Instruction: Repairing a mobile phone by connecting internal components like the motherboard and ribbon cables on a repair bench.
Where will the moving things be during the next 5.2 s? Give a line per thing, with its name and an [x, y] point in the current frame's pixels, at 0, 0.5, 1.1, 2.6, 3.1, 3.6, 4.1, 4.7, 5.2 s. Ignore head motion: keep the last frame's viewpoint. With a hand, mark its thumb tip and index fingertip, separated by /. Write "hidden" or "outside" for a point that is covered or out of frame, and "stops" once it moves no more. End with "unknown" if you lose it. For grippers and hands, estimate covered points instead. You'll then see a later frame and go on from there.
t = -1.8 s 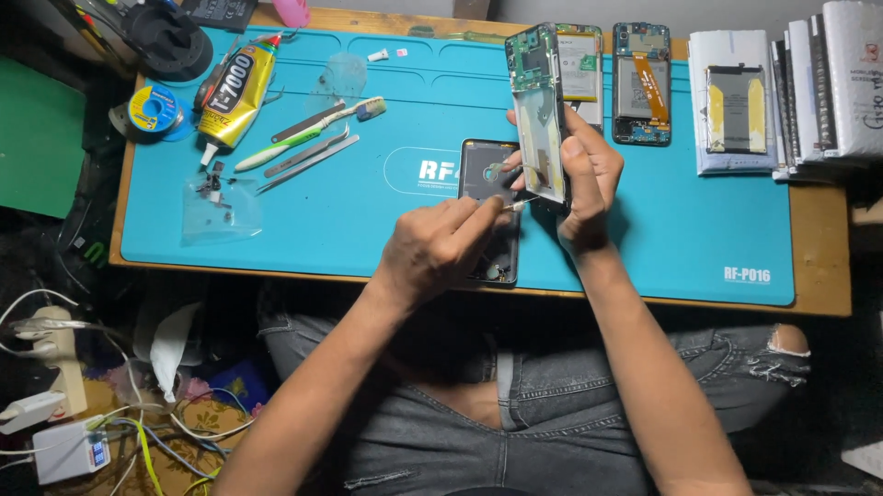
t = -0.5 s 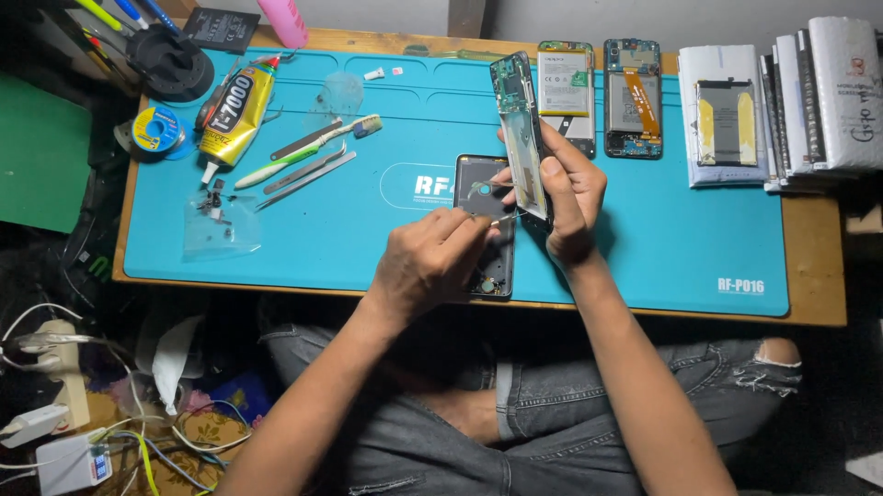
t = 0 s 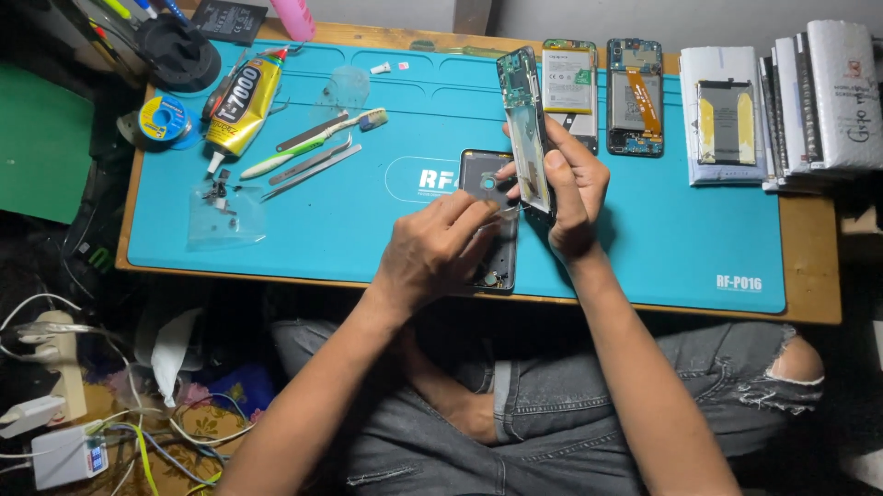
opened phone with green motherboard and empty battery bay: [527, 132] [525, 133] [523, 135] [581, 116] [576, 117] [569, 119] [560, 121] [547, 124] [541, 127]
small copper-colored precision screwdriver: [494, 219] [486, 221] [493, 219] hidden hidden [509, 208] [519, 221] [500, 227] [500, 228]
left hand: [496, 216]/[493, 209] [489, 217]/[486, 216] [494, 222]/[488, 214] [471, 201]/[500, 169] [481, 211]/[487, 196] [488, 215]/[508, 206] [492, 234]/[517, 214] [490, 239]/[516, 219] [502, 232]/[493, 222]
right hand: [551, 151]/[530, 107] [550, 153]/[530, 106] [549, 153]/[528, 109] [613, 129]/[563, 102] [608, 130]/[556, 113] [605, 133]/[549, 107] [592, 148]/[550, 105] [572, 152]/[548, 103] [563, 157]/[550, 101]

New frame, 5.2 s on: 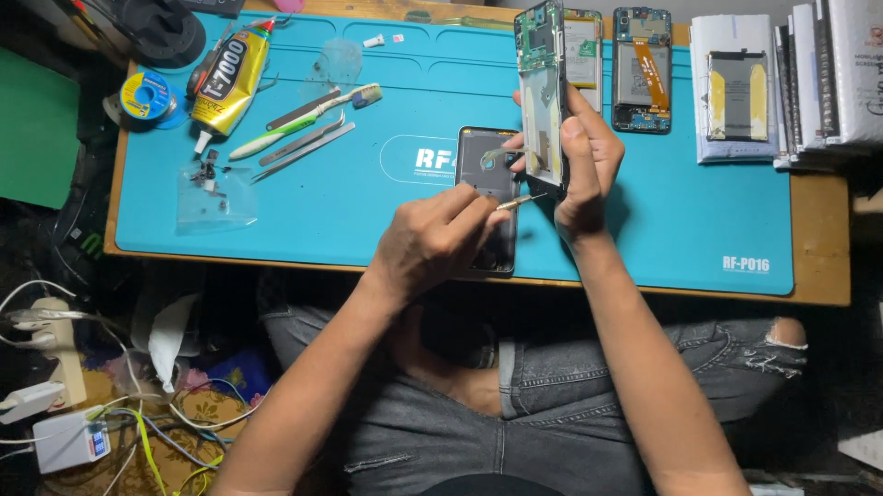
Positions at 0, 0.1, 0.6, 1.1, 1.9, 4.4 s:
opened phone with green motherboard and empty battery bay: [542, 99] [542, 101] [538, 101] [539, 104] [536, 105] [582, 83]
small copper-colored precision screwdriver: [499, 208] [507, 206] [507, 207] [509, 211] [511, 207] [384, 199]
left hand: [501, 212]/[492, 202] [498, 214]/[499, 195] [498, 215]/[496, 200] [506, 217]/[502, 205] [497, 214]/[506, 204] [690, 453]/[710, 442]
right hand: [566, 131]/[552, 71] [566, 132]/[551, 72] [564, 132]/[547, 74] [566, 122]/[546, 74] [563, 121]/[543, 76] [608, 115]/[569, 65]

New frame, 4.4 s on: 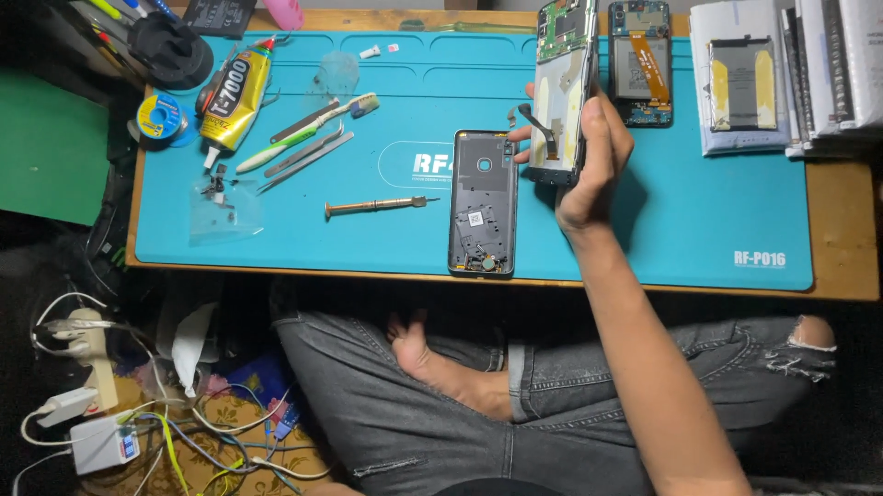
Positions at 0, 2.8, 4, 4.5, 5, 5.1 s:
opened phone with green motherboard and empty battery bay: [564, 85] [550, 89] [545, 89] [539, 90] stops
small copper-colored precision screwdriver: [379, 205] [379, 205] [373, 203] [440, 174] [478, 204] [479, 205]
left hand: [695, 458]/[715, 446] [672, 441]/[672, 425] [374, 212]/[374, 187] [429, 177]/[432, 169] [462, 204]/[465, 196] [463, 206]/[466, 198]
right hand: [589, 115]/[552, 68] [579, 113]/[543, 65] [574, 94]/[532, 74] [576, 98]/[529, 70] [578, 98]/[520, 73] [573, 100]/[518, 73]

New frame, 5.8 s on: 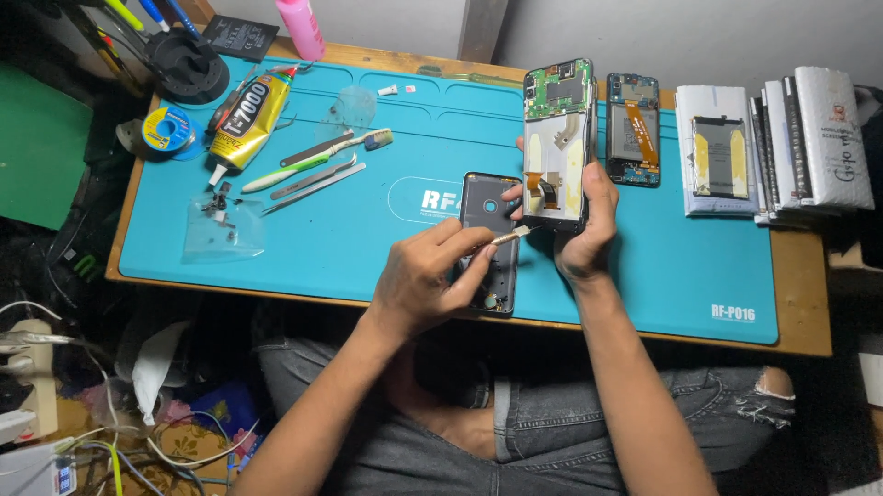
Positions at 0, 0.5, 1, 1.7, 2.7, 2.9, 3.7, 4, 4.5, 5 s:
opened phone with green motherboard and empty battery bay: [557, 145] [545, 147] [544, 151] [545, 151] [547, 153] [577, 143] [583, 140] [580, 141] [576, 141] [570, 142]
small copper-colored precision screwdriver: [494, 241] [497, 242] [491, 244] [494, 244] [500, 243] [492, 229] hidden hidden [455, 231] [490, 226]
left hand: [488, 246]/[495, 240] [486, 240]/[489, 243] [488, 248]/[487, 247] [490, 248]/[491, 240] [490, 247]/[498, 236] [483, 240]/[499, 210] [481, 233]/[480, 225] [478, 235]/[485, 220] [472, 233]/[473, 196] [477, 234]/[497, 218]
right hand: [592, 165]/[544, 131] [576, 168]/[536, 135] [572, 178]/[547, 129] [571, 181]/[551, 127] [575, 178]/[547, 130] [609, 167]/[571, 127] [614, 161]/[569, 134] [610, 163]/[566, 132] [608, 163]/[564, 132] [611, 165]/[557, 129]

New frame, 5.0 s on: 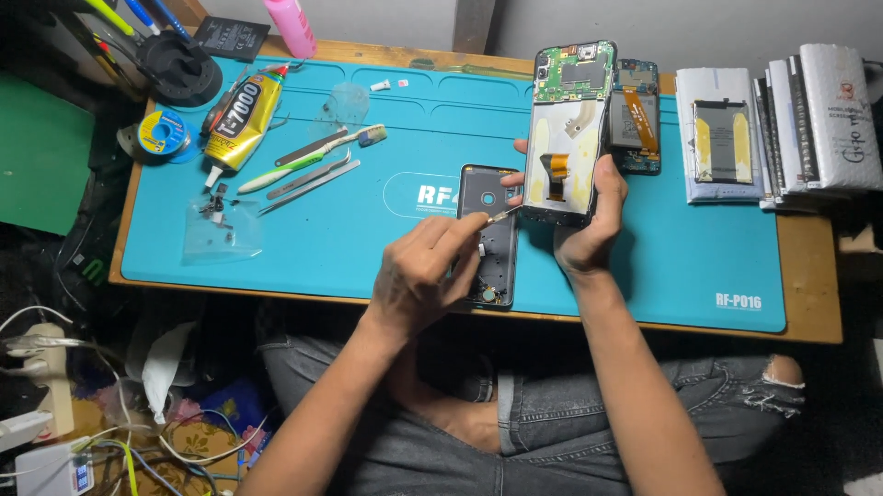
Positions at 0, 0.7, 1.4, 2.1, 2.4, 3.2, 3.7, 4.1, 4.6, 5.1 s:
opened phone with green motherboard and empty battery bay: [568, 134] [551, 139] [534, 149] [533, 150] [530, 150] [534, 149] [533, 149] [579, 135] [582, 137] [540, 151]
left hand: [476, 230]/[495, 214] [474, 233]/[501, 224] [488, 233]/[486, 226] [484, 232]/[484, 230] [487, 236]/[487, 225] [489, 235]/[483, 231] [488, 236]/[485, 232] [482, 228]/[493, 199] [479, 229]/[479, 210] [509, 226]/[501, 230]
right hand: [611, 156]/[555, 121] [584, 165]/[532, 139] [565, 183]/[532, 131] [565, 184]/[536, 132] [562, 185]/[534, 134] [565, 182]/[538, 132] [563, 183]/[536, 132] [607, 160]/[556, 140] [615, 162]/[561, 134] [569, 191]/[537, 135]

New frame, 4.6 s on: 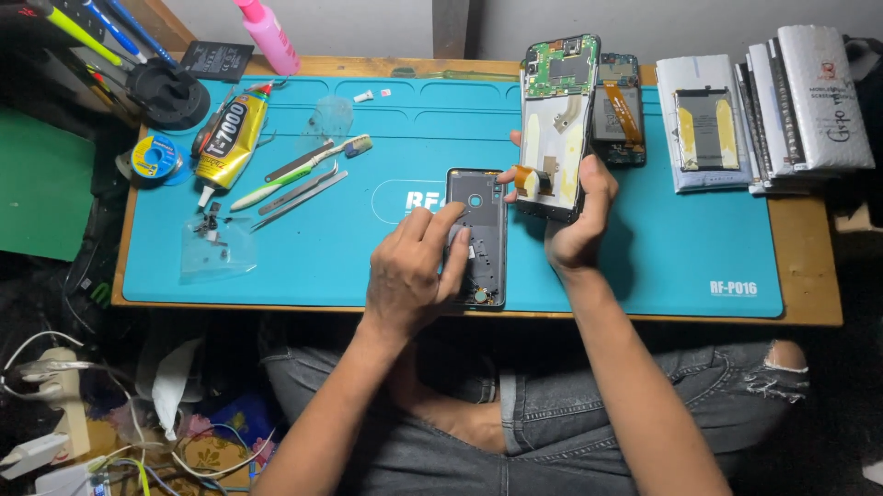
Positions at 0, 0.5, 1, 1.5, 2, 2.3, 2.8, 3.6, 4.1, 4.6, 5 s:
opened phone with green motherboard and empty battery bay: [557, 128] [516, 145] [514, 135] [567, 109] [565, 111] [559, 112] [540, 115] [532, 122] [532, 122] [531, 121] [525, 121]
small copper-colored precision screwdriver: [472, 224] [476, 233] [490, 221] [457, 196] [461, 206] [471, 215] [478, 214] [473, 218] stops
left hand: [463, 227]/[462, 207] [491, 222]/[484, 226] [506, 210]/[498, 207] [451, 214]/[476, 184] [461, 211]/[472, 198] [467, 220]/[473, 212] [462, 219]/[474, 213] [468, 221]/[464, 222] [469, 220]/[465, 220] [474, 223]/[464, 222] [469, 220]/[469, 215]
right hand: [591, 151]/[538, 127] [546, 183]/[513, 129] [544, 175]/[516, 123] [596, 141]/[553, 108] [594, 140]/[544, 103] [592, 144]/[539, 107] [571, 149]/[514, 127] [564, 163]/[530, 122] [564, 161]/[525, 120] [564, 159]/[521, 123] [557, 168]/[519, 139]

